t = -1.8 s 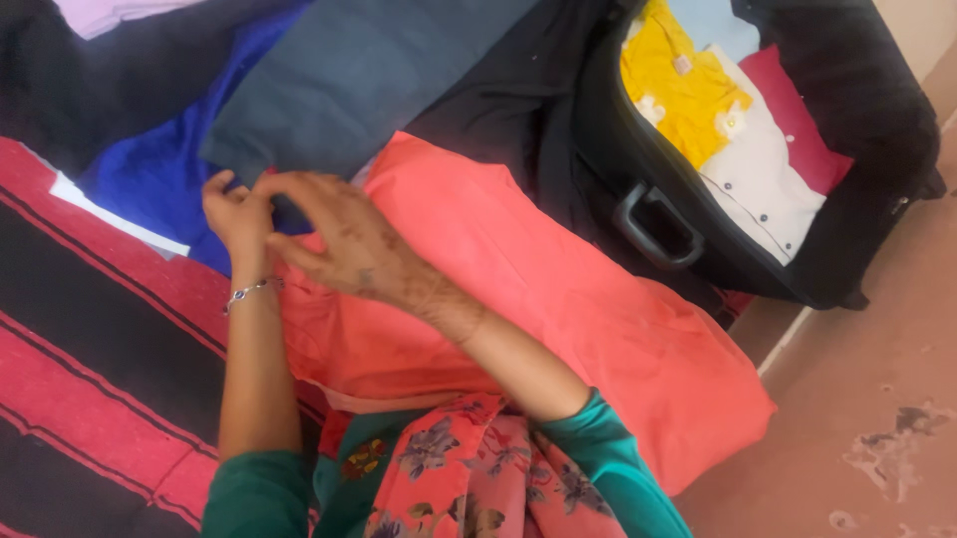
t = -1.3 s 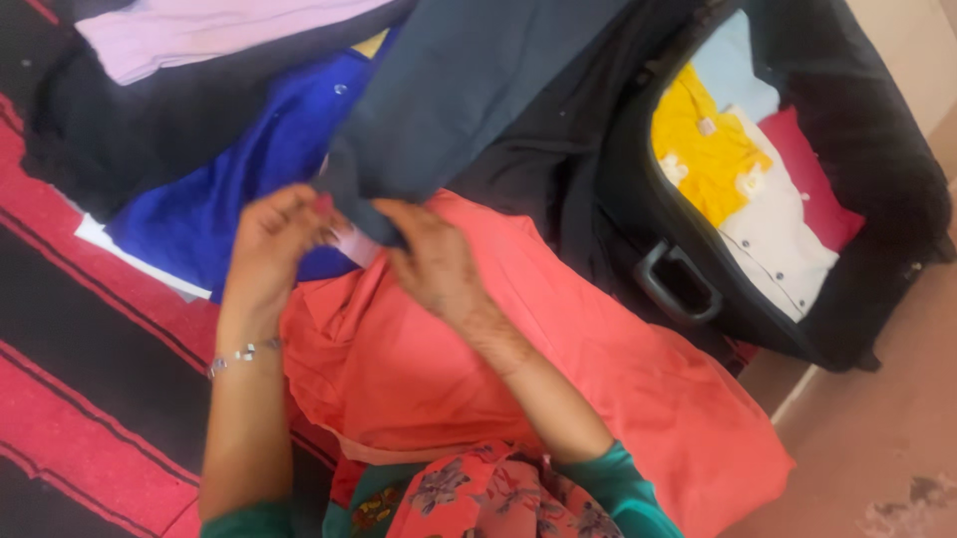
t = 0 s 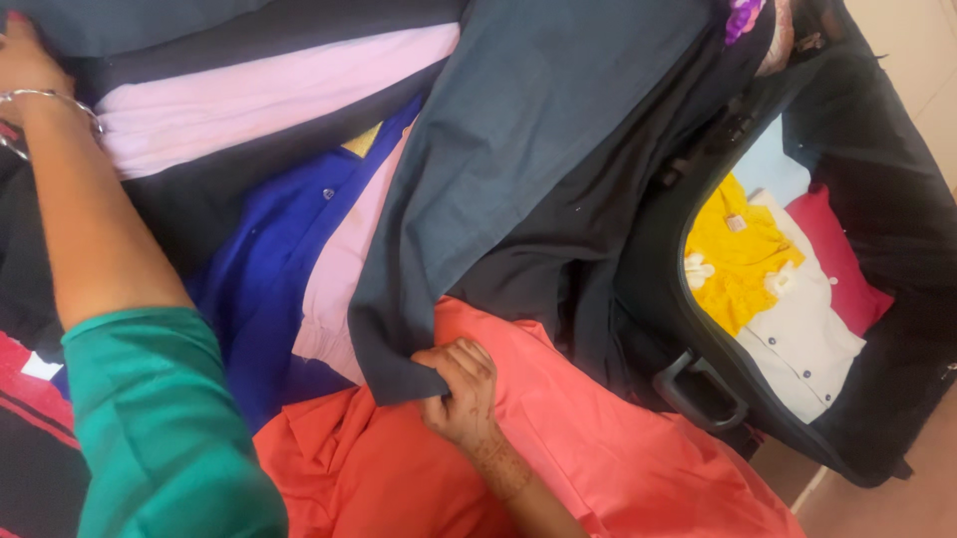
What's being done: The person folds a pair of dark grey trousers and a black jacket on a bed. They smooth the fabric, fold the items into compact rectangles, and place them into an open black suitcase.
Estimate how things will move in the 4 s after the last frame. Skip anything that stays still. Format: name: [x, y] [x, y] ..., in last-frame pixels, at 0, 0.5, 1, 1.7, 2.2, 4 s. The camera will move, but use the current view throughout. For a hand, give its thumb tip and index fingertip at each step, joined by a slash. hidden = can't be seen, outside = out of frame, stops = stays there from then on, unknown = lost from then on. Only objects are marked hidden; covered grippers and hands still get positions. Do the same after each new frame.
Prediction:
dark grey trousers: [523, 112] [490, 178] [433, 339] [445, 349] [455, 277] [483, 165]
right hand: [424, 372]/[418, 359] [461, 451]/[456, 420] outside outside/[407, 519] [462, 426]/[483, 411] [421, 456]/[411, 435]

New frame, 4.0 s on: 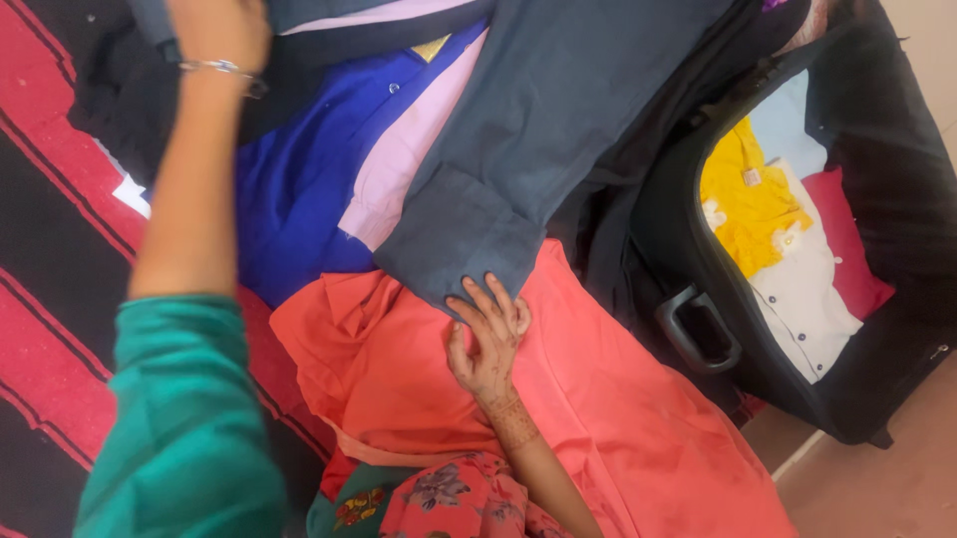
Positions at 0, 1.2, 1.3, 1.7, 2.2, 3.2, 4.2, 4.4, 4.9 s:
dark grey trousers: [553, 82] [561, 64] [562, 65] [588, 54] [580, 61] [581, 104] [581, 69] [581, 69] [536, 98]
left hand: [265, 21]/[259, 13] outside outside unknown
right hand: [455, 324]/[451, 301] [458, 319]/[450, 300] [458, 319]/[450, 300] [459, 315]/[452, 296] [460, 317]/[455, 295] [598, 190]/[588, 174] [533, 193]/[530, 163] [538, 195]/[533, 167] [547, 324]/[534, 284]

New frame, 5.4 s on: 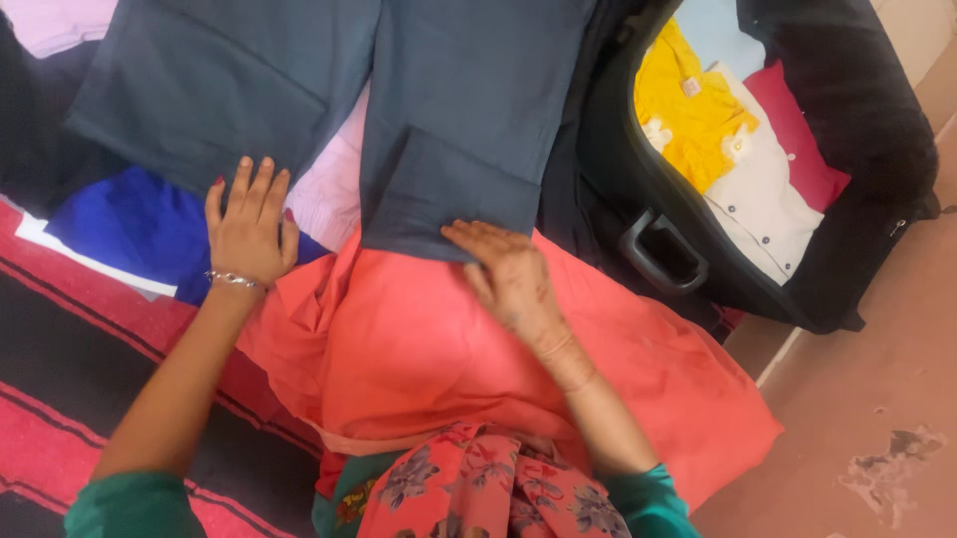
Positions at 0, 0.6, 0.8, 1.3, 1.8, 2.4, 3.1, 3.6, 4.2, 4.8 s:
dark grey trousers: [404, 67] [364, 28] [364, 46] [362, 61] [419, 41] [430, 32] [419, 41] [387, 76] [376, 51] [383, 53]
left hand: [287, 215]/[284, 172] [287, 213]/[285, 172] [288, 209]/[277, 168] [185, 132]/[172, 151] outside [281, 72]/[293, 34] [277, 68]/[299, 47] [326, 181]/[320, 145] [393, 100]/[366, 49] [399, 114]/[381, 63]
right hand: [467, 266]/[445, 225] [495, 64]/[495, 35] [446, 126]/[448, 98] [363, 239]/[359, 221] [372, 233]/[369, 221] [415, 203]/[408, 187] [490, 158]/[478, 134] [498, 204]/[476, 178] [435, 96]/[409, 77] outside

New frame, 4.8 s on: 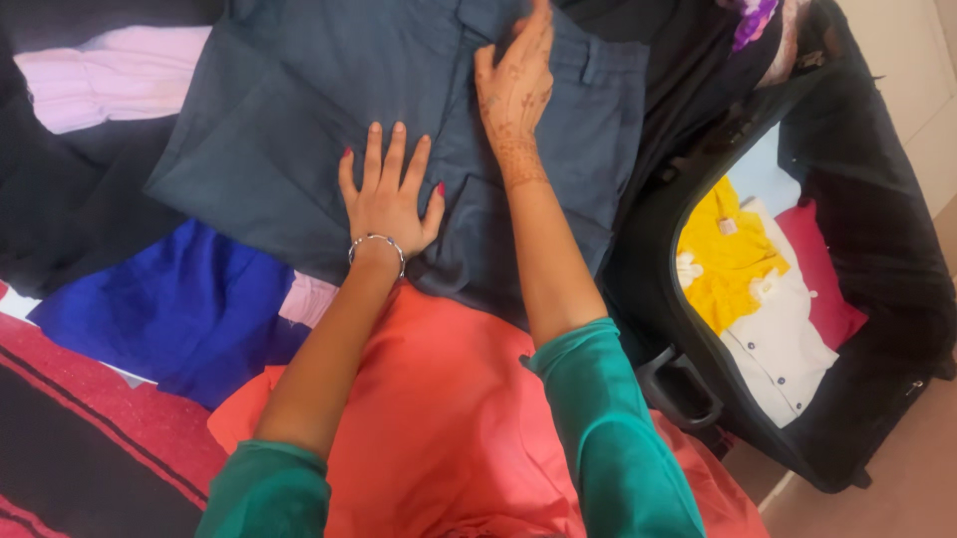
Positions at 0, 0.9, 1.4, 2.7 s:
right hand: [491, 46]/[523, 2] [503, 166]/[523, 131] [439, 133]/[449, 128] [461, 91]/[470, 97]

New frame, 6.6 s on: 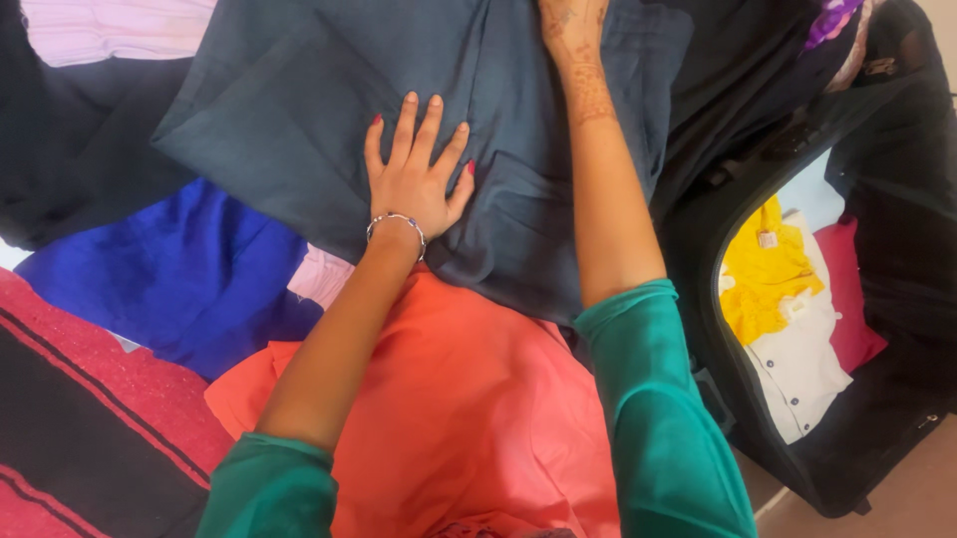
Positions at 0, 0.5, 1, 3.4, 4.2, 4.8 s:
dark grey trousers: [441, 112] [446, 111] [442, 114] [442, 115] [448, 114] [429, 130]
left hand: [465, 168]/[462, 128] [466, 167]/[463, 127] [464, 166]/[462, 126] [470, 167]/[467, 130] [465, 171]/[463, 133] outside

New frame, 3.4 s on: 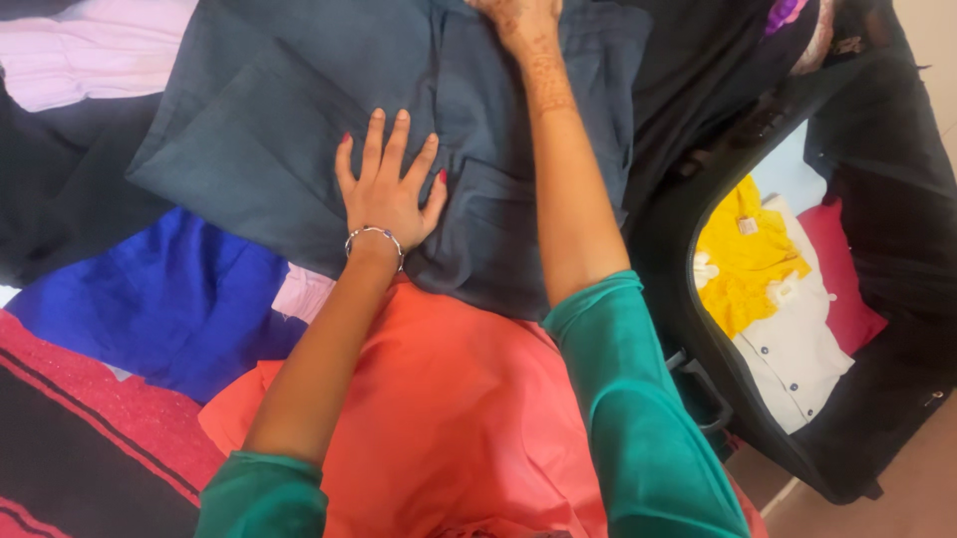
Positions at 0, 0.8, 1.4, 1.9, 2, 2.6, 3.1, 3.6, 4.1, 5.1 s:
dark grey trousers: [411, 127] [412, 125] [393, 143] [399, 118] [399, 112] [399, 96] [400, 97] [406, 96] [380, 117] [394, 164]
left hand: [437, 175]/[431, 139] [433, 179]/[427, 143] [403, 3]/outside [454, 32]/[454, 17] [455, 31]/[454, 15] [463, 18]/[467, 20] [462, 18]/[468, 22] [468, 11]/[483, 6] [216, 312]/[216, 293] [199, 148]/[164, 150]
right hand: [477, 1]/[495, 2] [490, 31]/[502, 7] [480, 94]/[479, 85] [491, 73]/[494, 66] [488, 65]/[491, 57] [474, 38]/[505, 28] [479, 45]/[521, 43] [491, 35]/[528, 39] [493, 185]/[499, 180] [549, 293]/[556, 293]

